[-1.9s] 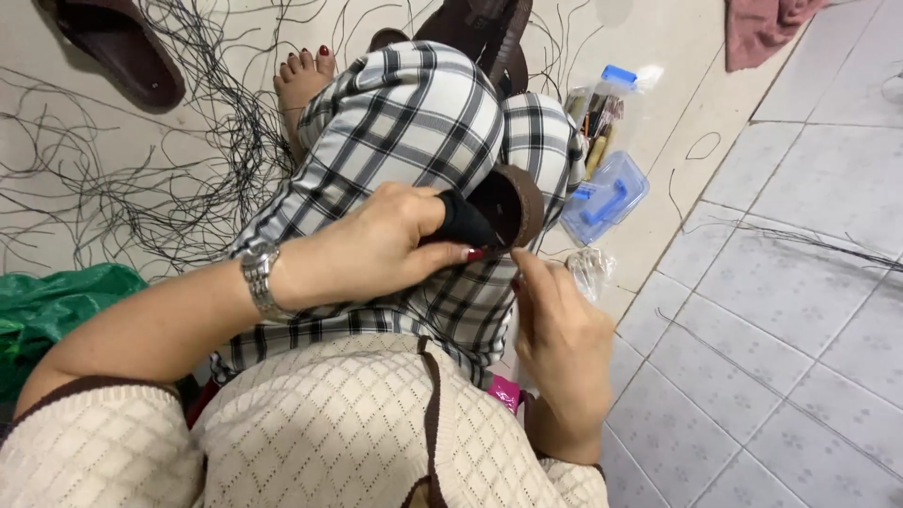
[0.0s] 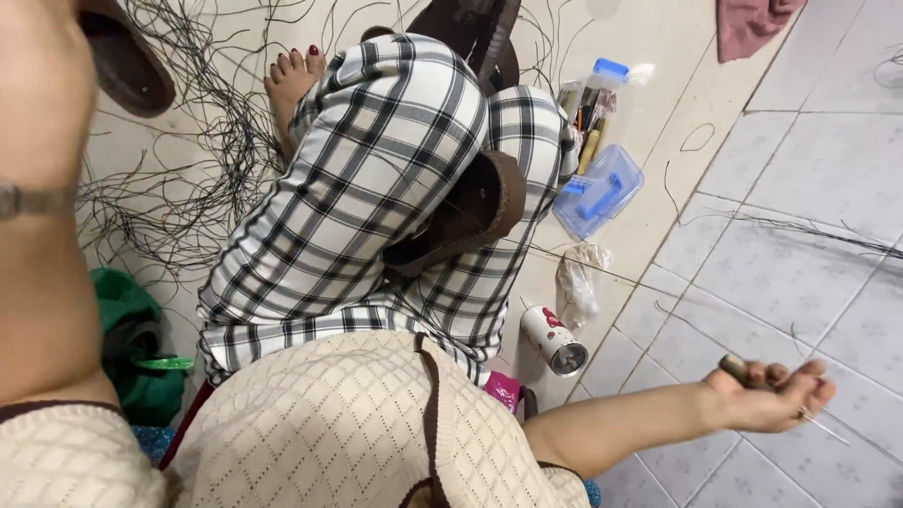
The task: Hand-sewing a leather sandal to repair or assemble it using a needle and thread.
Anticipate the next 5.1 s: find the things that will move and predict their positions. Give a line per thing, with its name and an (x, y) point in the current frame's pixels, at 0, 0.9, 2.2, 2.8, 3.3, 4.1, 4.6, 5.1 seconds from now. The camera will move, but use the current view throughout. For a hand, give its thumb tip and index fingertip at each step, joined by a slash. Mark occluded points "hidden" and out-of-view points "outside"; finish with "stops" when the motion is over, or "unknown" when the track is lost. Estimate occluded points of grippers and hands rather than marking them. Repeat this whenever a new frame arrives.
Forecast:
brown leather sandal: (480, 205) (494, 183) (488, 195) (490, 206) (499, 198) (495, 205) (495, 213) (484, 208)
wooden-handled sewing awl: (762, 384) (519, 235) (523, 269) (509, 270) (507, 255) (508, 260) (524, 291) (513, 277)
dark sewing thread: (621, 279) (352, 174) (395, 209) hidden hidden (483, 253) (476, 266) (462, 258)
left hand: outside/(85, 1) (442, 235)/(412, 246) (261, 130)/(188, 128) (459, 224)/(451, 211) (470, 219)/(462, 201) (440, 288)/(454, 263) (442, 277)/(458, 266) (442, 264)/(441, 261)
right hand: (817, 378)/(834, 384) (484, 217)/(549, 159) (509, 271)/(496, 235) (505, 288)/(491, 246) (497, 271)/(493, 235) (508, 271)/(504, 259) (526, 319)/(520, 266) (511, 281)/(487, 251)

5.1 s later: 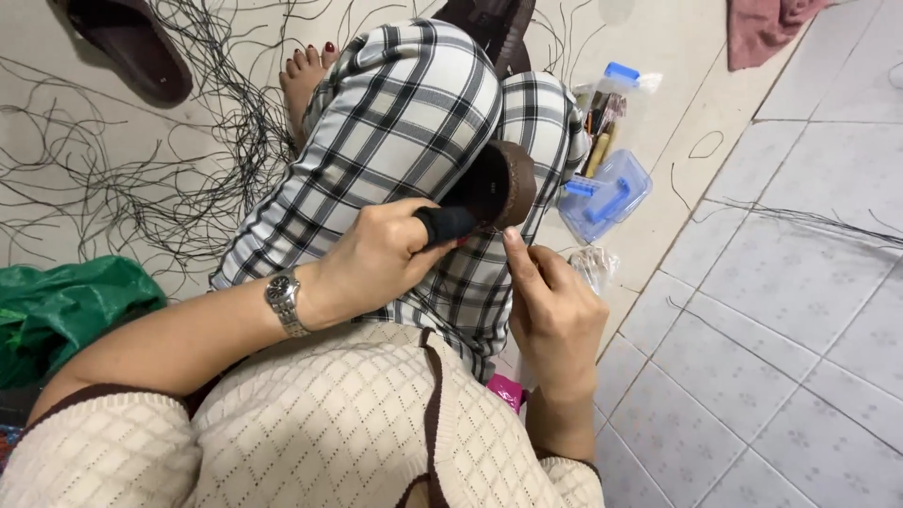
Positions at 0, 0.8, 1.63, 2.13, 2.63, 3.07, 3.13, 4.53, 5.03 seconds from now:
brown leather sandal: (501, 186) (498, 184) (506, 193) (509, 196) (493, 186) (498, 190) (498, 186) (511, 194) (510, 169)
wooden-handled sewing awl: (528, 257) (509, 247) (539, 295) (544, 295) (756, 396) (533, 267) (533, 264) (538, 271) (521, 235)
dark sewing thread: (477, 234) (486, 236) (492, 266) (483, 262) (627, 281) (488, 234) (489, 232) hidden hidden
left hand: (457, 240)/(455, 238) (455, 242)/(466, 226) (477, 224)/(485, 204) (458, 249)/(451, 244) outside (461, 223)/(435, 214) (460, 222)/(437, 215) (467, 219)/(493, 174) (481, 201)/(476, 177)
right hand: (526, 261)/(503, 229) (506, 245)/(502, 226) (494, 286)/(499, 279) (508, 291)/(500, 278) (803, 401)/(829, 417) (499, 240)/(507, 244) (500, 237)/(506, 244) (532, 281)/(513, 226) (510, 240)/(506, 202)

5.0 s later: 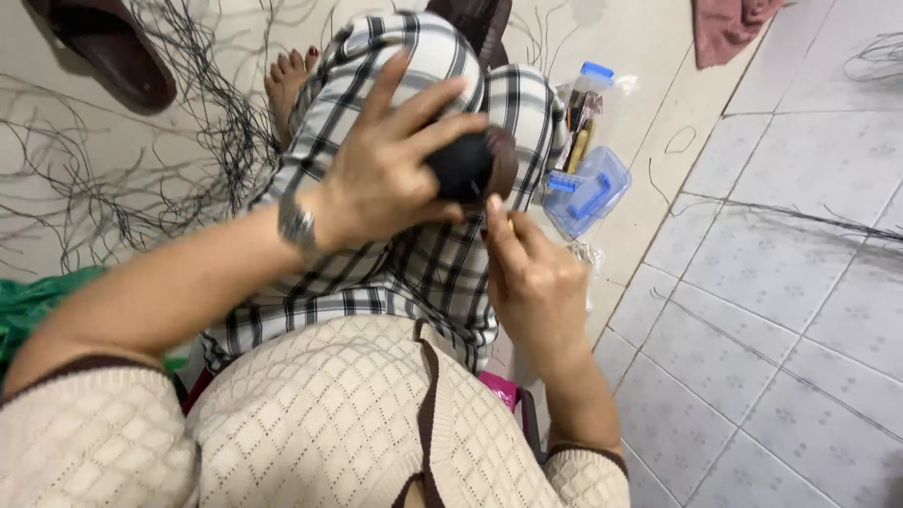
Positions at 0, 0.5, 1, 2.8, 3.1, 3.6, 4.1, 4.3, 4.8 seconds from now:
brown leather sandal: (495, 165) (492, 183) (491, 190) (483, 185) (483, 185) (486, 178) (481, 176) (481, 176) (499, 183)
wooden-handled sewing awl: (508, 226) (503, 243) (538, 314) (729, 353) (632, 284) (519, 254) (541, 252) (532, 240) (531, 253)
dark sewing thread: hidden (476, 219) (515, 276) (621, 275) (569, 250) (477, 217) (407, 200) (412, 209) hidden
left hand: (467, 197)/(462, 173) (443, 230)/(458, 211) (450, 224)/(477, 205) (98, 8)/outside (394, 191)/(402, 176) (463, 198)/(429, 208) (138, 41)/(117, 15) (162, 71)/(98, 68) (461, 202)/(474, 176)
right hand: (497, 232)/(492, 193) (505, 247)/(502, 235) (530, 319)/(529, 273) (789, 345)/(799, 346) (646, 277)/(668, 257) (485, 232)/(484, 243) (520, 274)/(517, 229) (515, 242)/(502, 207) (528, 265)/(505, 208)

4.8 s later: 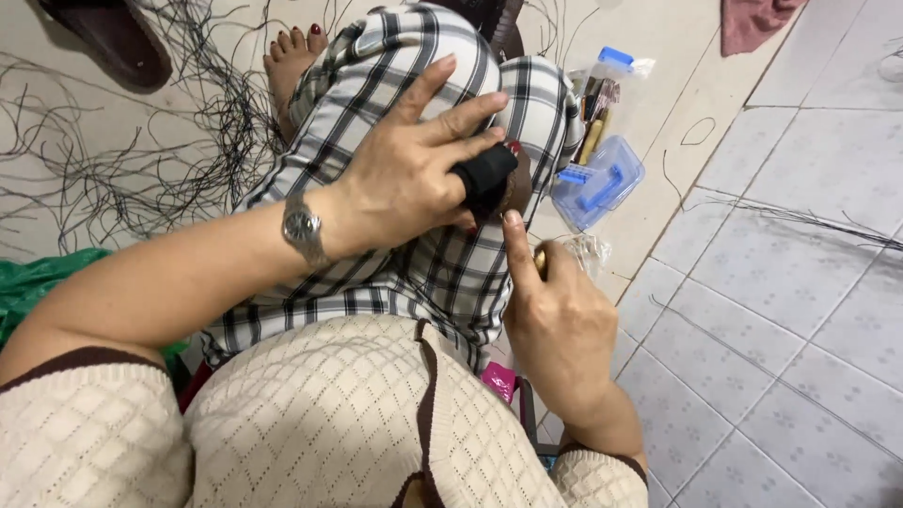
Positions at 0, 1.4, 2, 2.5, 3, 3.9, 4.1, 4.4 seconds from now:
brown leather sandal: (508, 186) (493, 188) (493, 188) (488, 197) (488, 200) (478, 188) (478, 188) (483, 195)
wooden-handled sewing awl: (539, 260) (498, 268) (508, 241) (530, 294) (534, 306) (711, 344) (710, 359) (511, 279)
dark sewing thread: hidden (459, 260) (477, 227) (482, 244) (483, 268) (608, 272) (599, 287) (472, 247)
left hand: (467, 203)/(481, 176) (436, 274)/(455, 247) (436, 240)/(461, 227) (455, 260)/(469, 248) (458, 242)/(467, 218) outside/(56, 9) (235, 89)/(221, 64) (453, 229)/(414, 230)
right hand: (536, 272)/(514, 213) (490, 275)/(494, 252) (518, 249)/(511, 229) (533, 297)/(509, 250) (490, 305)/(492, 299) (768, 337)/(787, 339) (727, 332)/(771, 341) (477, 259)/(480, 253)

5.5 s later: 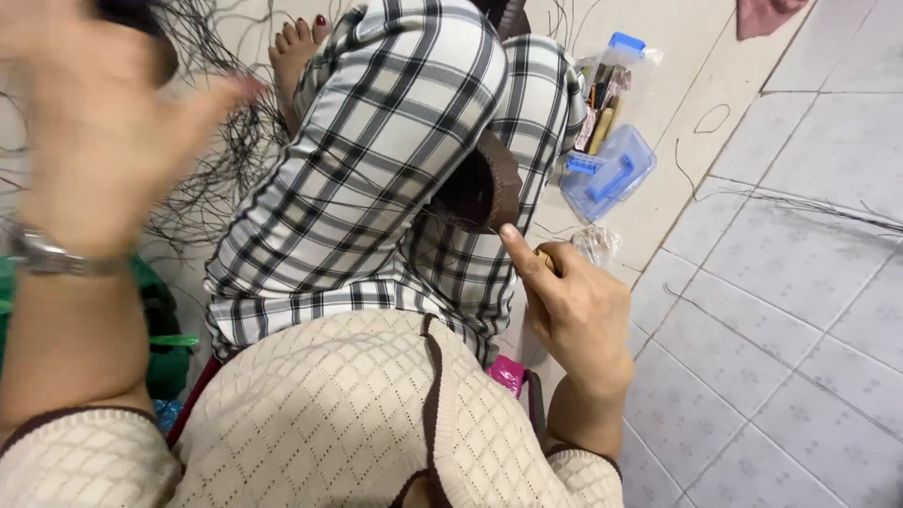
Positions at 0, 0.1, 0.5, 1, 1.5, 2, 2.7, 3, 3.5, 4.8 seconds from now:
brown leather sandal: (483, 185) (483, 185) (505, 197) (501, 184) (483, 195) (489, 199) (485, 197) (490, 198) (475, 192) (475, 192)
wooden-handled sewing awl: (543, 260) (546, 259) (542, 276) (519, 231) (501, 257) (557, 324) (532, 304) (545, 298) (760, 369) (532, 288)
dark sewing thread: (402, 196) (401, 205) (421, 217) (447, 233) (478, 251) (509, 274) (494, 271) (477, 258) (618, 292) (413, 201)
left hand: (249, 86)/(161, 91) (364, 155)/(273, 148) (490, 205)/(493, 171) (475, 186)/(487, 169) (438, 278)/(460, 267) (454, 271)/(464, 251) (456, 246)/(467, 228) (434, 257)/(441, 250) (87, 32)/(72, 20) (147, 36)/(126, 32)
right hand: (526, 260)/(505, 225) (530, 262)/(506, 225) (537, 285)/(517, 225) (513, 245)/(497, 216) (507, 267)/(500, 252) (555, 347)/(533, 300) (515, 301)/(516, 304) (511, 289)/(498, 274) (828, 370)/(842, 362) (513, 296)/(501, 263)

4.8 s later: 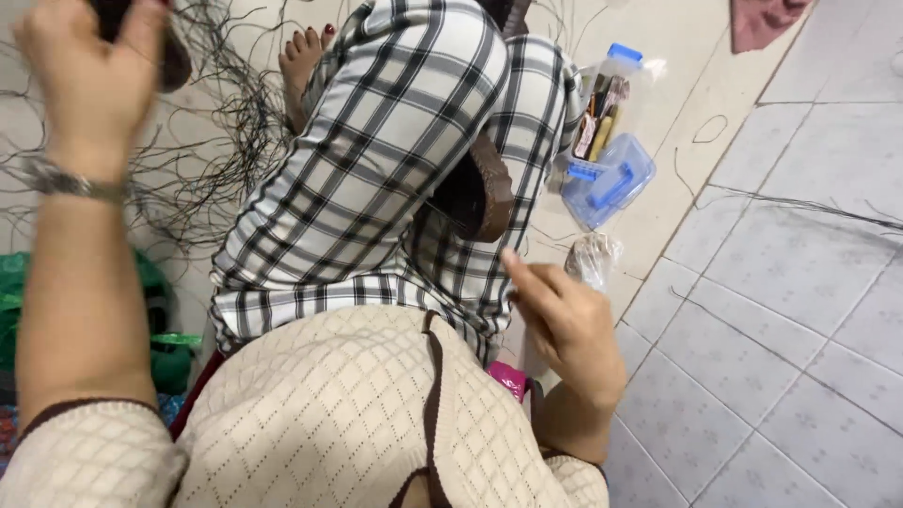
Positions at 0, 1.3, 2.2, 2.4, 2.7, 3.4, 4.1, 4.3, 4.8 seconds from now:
wooden-handled sewing awl: (533, 285) (523, 249) (495, 276) (500, 265) (499, 264) (518, 279) (516, 278) (494, 252) (528, 290)
dark sewing thread: (416, 202) hidden (458, 266) (464, 255) (471, 247) (470, 245) (475, 241) (470, 235) (483, 255)
left hand: (163, 37)/(143, 33) (470, 187)/(481, 180) (441, 261)/(408, 263) (435, 287)/(452, 251) (444, 260)/(462, 240) (446, 245)/(451, 229) (454, 239)/(461, 223) (452, 237)/(457, 220) (447, 269)/(465, 247)
right hand: (514, 294)/(503, 259) (519, 269)/(500, 235) (488, 278)/(490, 262) (500, 273)/(498, 257) (504, 271)/(500, 254) (514, 278)/(488, 251) (510, 279)/(491, 243) (499, 264)/(490, 237) (526, 304)/(510, 268)

